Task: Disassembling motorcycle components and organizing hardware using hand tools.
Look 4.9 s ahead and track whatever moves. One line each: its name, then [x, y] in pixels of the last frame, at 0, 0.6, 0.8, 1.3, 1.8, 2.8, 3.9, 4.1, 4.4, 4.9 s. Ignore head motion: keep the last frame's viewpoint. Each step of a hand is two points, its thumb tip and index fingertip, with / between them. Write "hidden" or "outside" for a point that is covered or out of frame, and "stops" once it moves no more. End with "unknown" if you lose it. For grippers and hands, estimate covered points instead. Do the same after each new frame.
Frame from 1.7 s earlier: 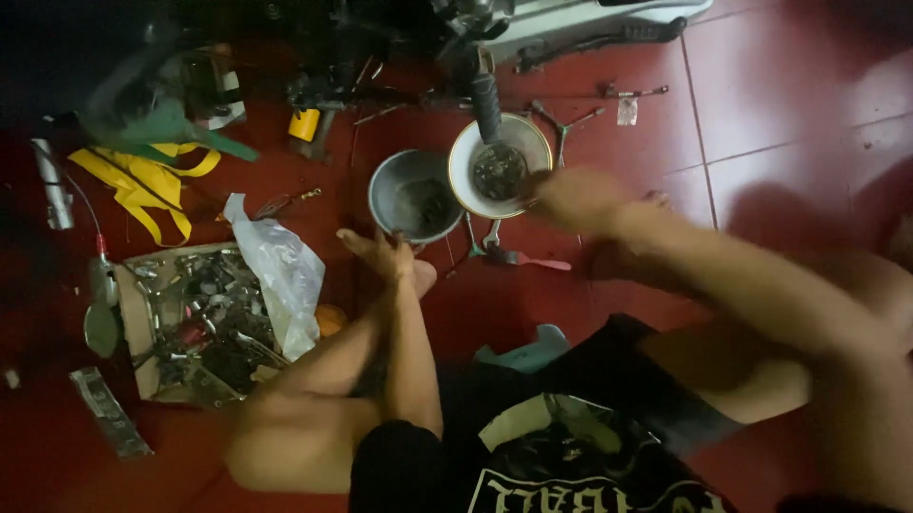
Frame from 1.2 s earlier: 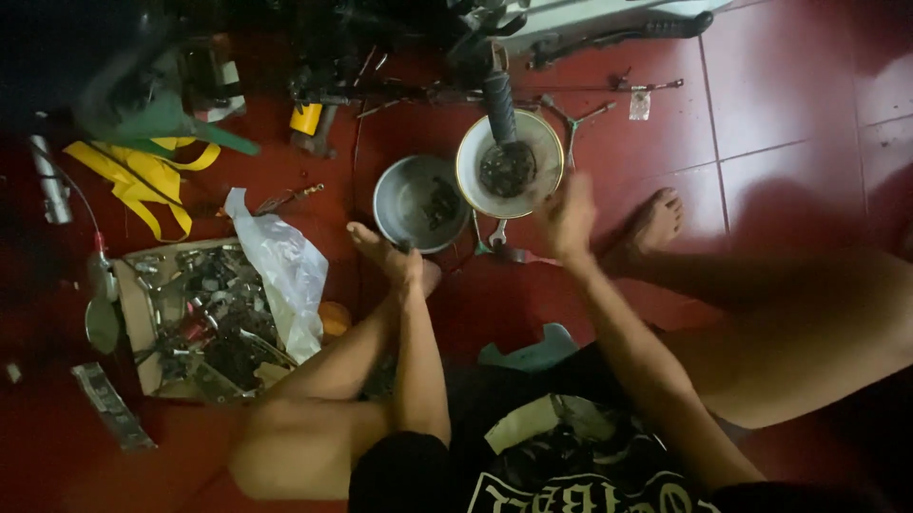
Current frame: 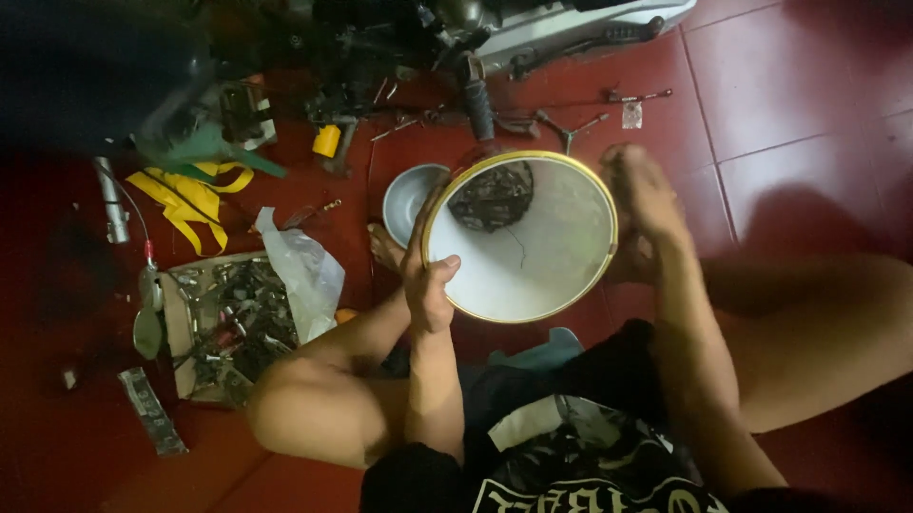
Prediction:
white bucket with yellow rim: [519, 237] [507, 223] [506, 214] [523, 215] [529, 218] [536, 218] [527, 222] [530, 228] stops
small dark bolt: hidden hidden hidden hidden hidden hidden [521, 226] [527, 236] [527, 248] hidden
left hand: [461, 266]/[441, 186] [446, 267]/[428, 192] [452, 254]/[433, 180] [479, 236]/[456, 172] [480, 233]/[468, 173] [481, 224]/[473, 176] [465, 222]/[453, 175] [471, 226]/[459, 179] [470, 230]/[461, 182] [468, 234]/[458, 189]
right hand: [619, 166]/[615, 164] [598, 192]/[598, 187] [636, 161]/[636, 141] [477, 182]/[471, 175] [490, 200]/[485, 180] [498, 188]/[503, 193] [539, 225]/[523, 213] [541, 230]/[526, 229] [552, 228]/[522, 239] [548, 232]/[544, 231]

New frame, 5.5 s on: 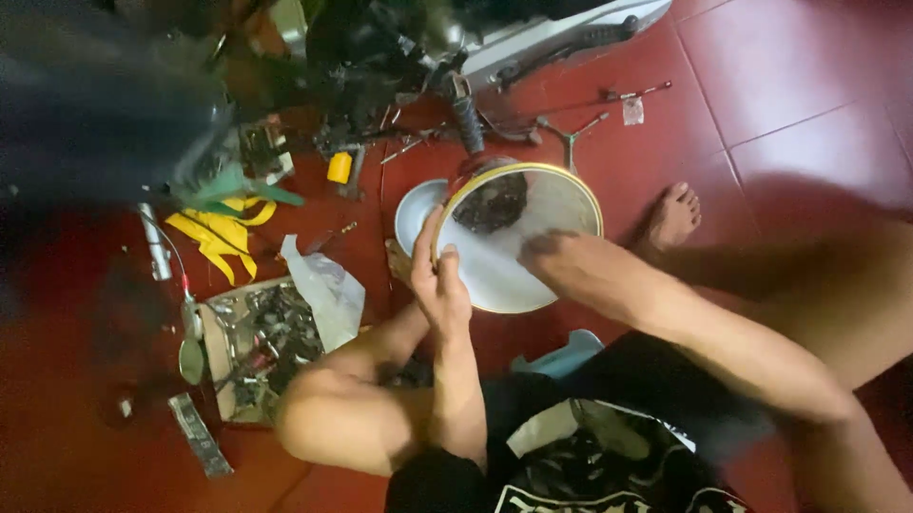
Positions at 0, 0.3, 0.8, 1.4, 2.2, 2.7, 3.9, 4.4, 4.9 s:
white bucket with yellow rim: [518, 237] [521, 233] [529, 206] [542, 209] [555, 218] [561, 209] stops
red-handled screwdriver: hidden [610, 254] [592, 238] [623, 197] [590, 27] outside outside outside outside
left hand: [455, 246]/[442, 208] [454, 252]/[443, 206] [484, 222]/[475, 186] [503, 216]/[493, 190] [517, 208]/[510, 184] [496, 23]/outside [499, 29]/outside [502, 32]/outside [501, 32]/[460, 1]
right hand: [542, 265]/[536, 276] [648, 274]/[633, 270] [610, 232]/[613, 228] [626, 200]/[637, 203] [581, 51]/[587, 32] outside outside outside outside

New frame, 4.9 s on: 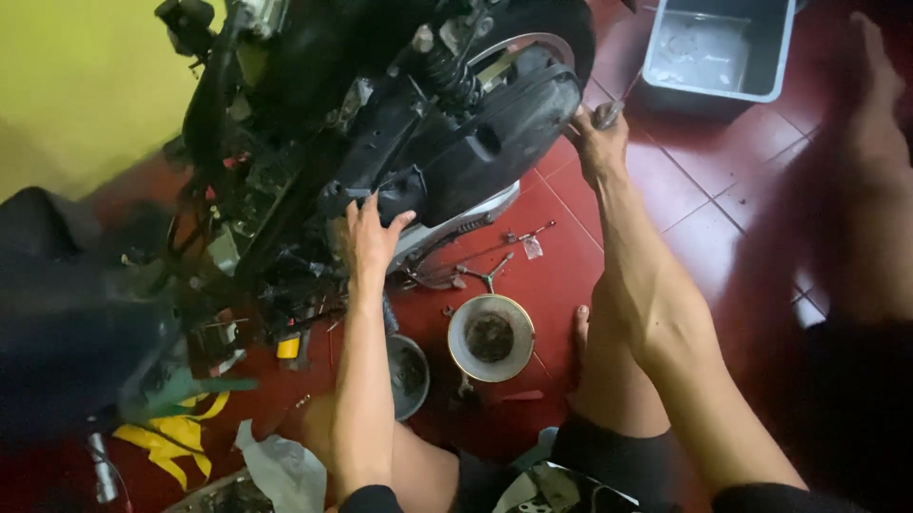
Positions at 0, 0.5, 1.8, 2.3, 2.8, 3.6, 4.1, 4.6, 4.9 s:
red-handled screwdriver: [608, 115] [598, 131] [520, 183] [524, 186] [523, 183] [534, 178] stops
left hand: [410, 214]/[375, 196] [411, 214]/[374, 190] [412, 211]/[376, 184] [416, 211]/[382, 182] [416, 216]/[386, 198] [450, 223]/[437, 217] [448, 226]/[448, 220] stops
right hand: [573, 102]/[596, 112] [574, 111]/[578, 123] [536, 159]/[524, 164] [543, 156]/[530, 157] [542, 150]/[533, 158] [550, 146]/[539, 149] [549, 148]/[539, 148] [545, 155]/[536, 156] [545, 153]/[532, 156]

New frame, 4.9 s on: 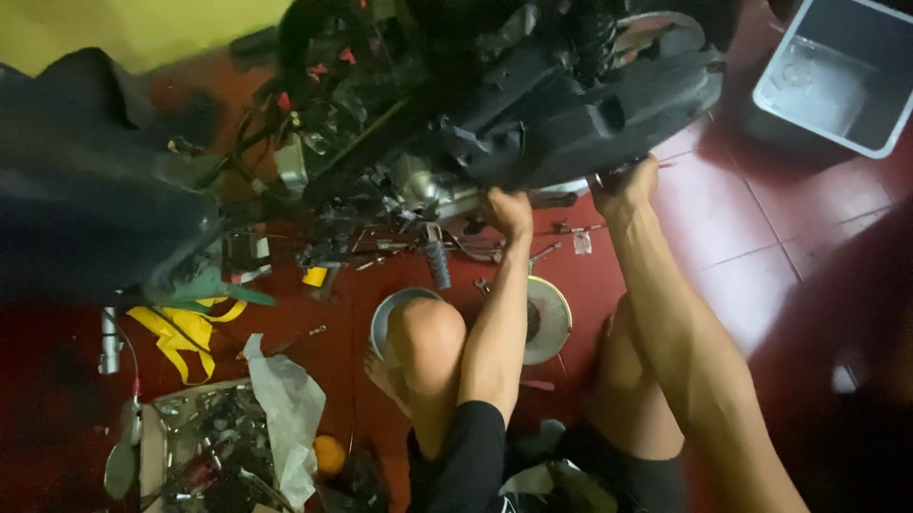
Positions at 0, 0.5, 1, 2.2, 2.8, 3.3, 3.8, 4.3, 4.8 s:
red-handled screwdriver: [619, 174] [622, 173] [646, 159] [467, 218] [407, 209] [377, 219] [371, 241] [432, 186] outside
left hand: [514, 194]/[510, 192] [509, 192]/[507, 190] [511, 192]/[502, 190] [295, 263]/[298, 251] [309, 258]/[318, 237] [309, 243]/[318, 233] [345, 269]/[355, 239] [365, 211]/[363, 186] [416, 29]/outside
right hand: [645, 144]/[628, 143] [651, 139]/[627, 139] [651, 133]/[642, 145] [465, 232]/[455, 210] [423, 225]/[423, 211] [398, 232]/[404, 223] [372, 259]/[378, 254] [443, 203]/[445, 187] outside

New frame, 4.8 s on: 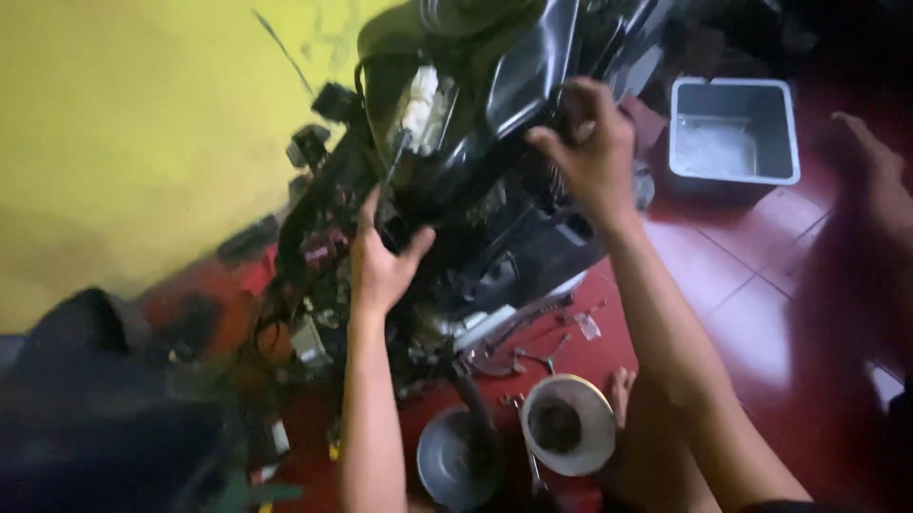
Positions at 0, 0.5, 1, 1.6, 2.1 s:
red-handled screwdriver: [582, 128] [593, 112] [584, 122] [591, 122] [593, 120]
left hand: [425, 223]/[378, 181] [430, 221]/[377, 171] [432, 223]/[375, 166] [449, 239]/[384, 157] [438, 227]/[390, 162]
right hand: [532, 132]/[570, 77] [535, 127]/[569, 65] [537, 116]/[566, 61] [559, 105]/[590, 52] [570, 96]/[591, 54]

